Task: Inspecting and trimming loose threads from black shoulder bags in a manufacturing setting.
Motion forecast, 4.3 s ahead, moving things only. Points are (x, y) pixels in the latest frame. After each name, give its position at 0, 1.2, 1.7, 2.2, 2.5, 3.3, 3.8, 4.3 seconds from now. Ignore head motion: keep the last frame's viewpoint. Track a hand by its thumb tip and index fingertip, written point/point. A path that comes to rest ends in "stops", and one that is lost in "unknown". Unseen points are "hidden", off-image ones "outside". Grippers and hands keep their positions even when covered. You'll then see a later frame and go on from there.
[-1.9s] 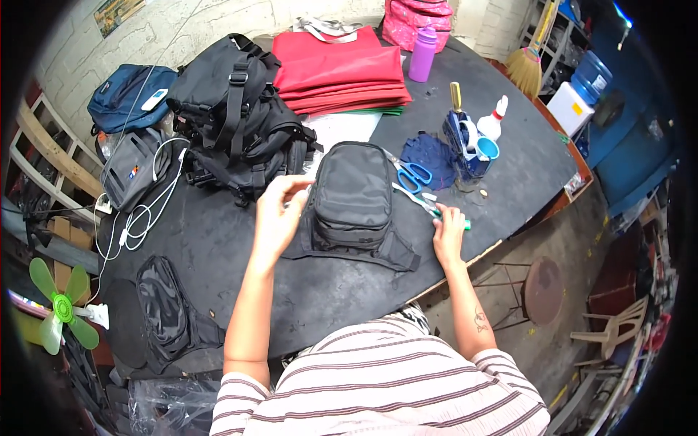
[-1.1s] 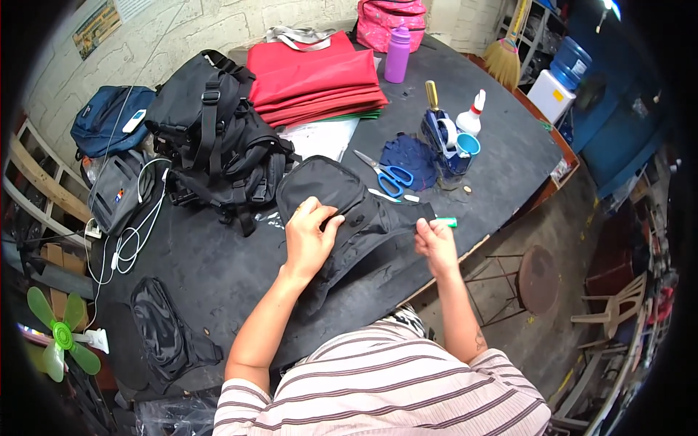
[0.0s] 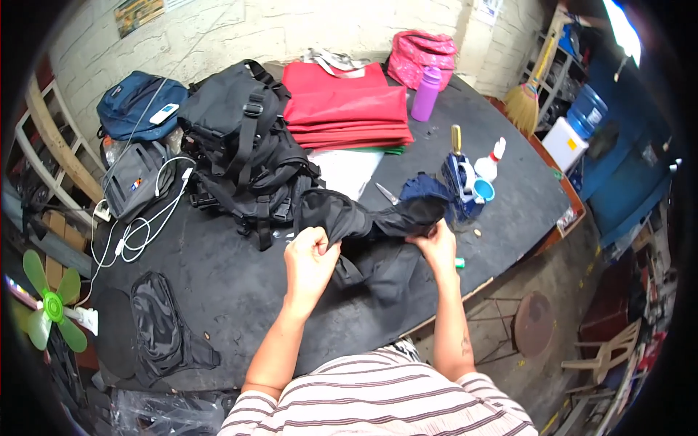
black Yamaha shoulder bag: (365, 234) (370, 239) (386, 269) (366, 276) (359, 250) (345, 283) (325, 337) (374, 314)
left hand: (337, 247)/(319, 253) (317, 224)/(302, 209) (331, 231)/(328, 232) (335, 247)/(305, 209) (406, 284)/(394, 275) (307, 206)/(308, 226) (311, 288)/(334, 284) (391, 307)/(401, 293)
right hand: (416, 233)/(433, 224) (386, 246)/(383, 240) (372, 255)/(371, 244) (341, 261)/(340, 244) (340, 264)/(338, 251) (333, 299)/(338, 295) (435, 328)/(411, 318) (295, 265)/(292, 271)

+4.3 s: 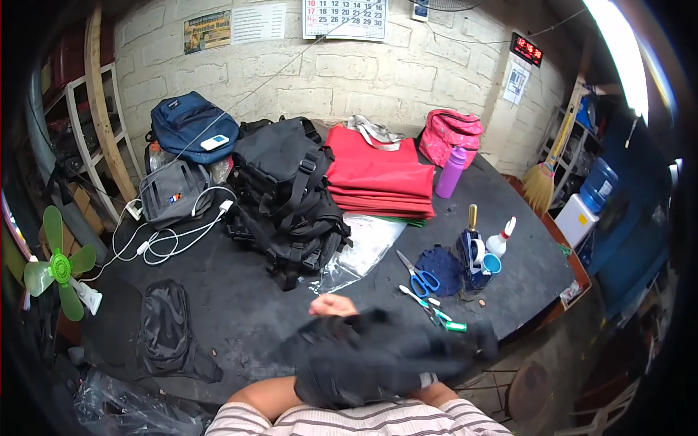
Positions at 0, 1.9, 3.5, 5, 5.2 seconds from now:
black Yamaha shoulder bag: (376, 356) (297, 310) (352, 301) (369, 246) (354, 268)
left hand: (392, 349)/(403, 340) (326, 293)/(329, 273) (274, 280)/(299, 280) (407, 229)/(395, 237) (376, 217)/(367, 225)
right hand: (310, 309)/(306, 314) (364, 293)/(368, 315) (433, 290)/(418, 284) (373, 276)/(372, 280) (356, 333)/(354, 339)

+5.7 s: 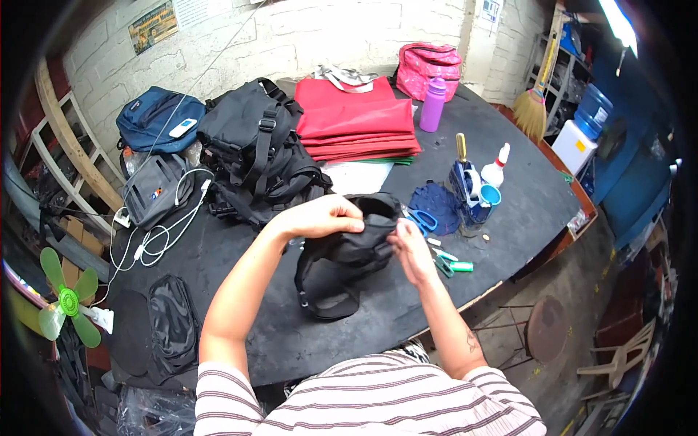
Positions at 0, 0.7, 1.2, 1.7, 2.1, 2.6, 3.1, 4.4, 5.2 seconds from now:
black Yamaha shoulder bag: (349, 242) (327, 233) (327, 231) (348, 216) (330, 193) (347, 204) (348, 225) (335, 206) (309, 222)
left hand: (362, 229)/(344, 232) (282, 189)/(281, 198) (278, 205)/(280, 214) (327, 253)/(324, 237) (334, 277)/(336, 249) (336, 262)/(340, 255) (313, 256)/(318, 243) unknown
right hand: (402, 223)/(393, 219) (366, 332)/(373, 347) (388, 348)/(410, 342) (399, 243)/(358, 266) (396, 225)/(368, 231) (382, 268)/(390, 218) (403, 232)/(389, 225) (360, 244)/(345, 242) (372, 239)/(361, 246)

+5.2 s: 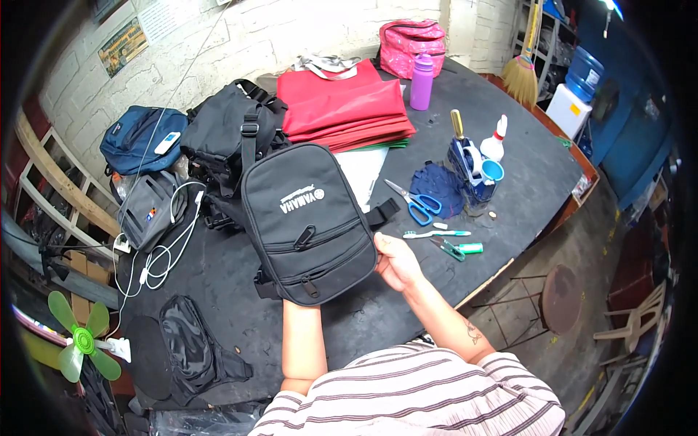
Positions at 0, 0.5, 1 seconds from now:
black Yamaha shoulder bag: (309, 223) (324, 232) (327, 240)
right hand: (377, 233)/(366, 241) (356, 203)/(352, 203) (363, 229)/(370, 190)

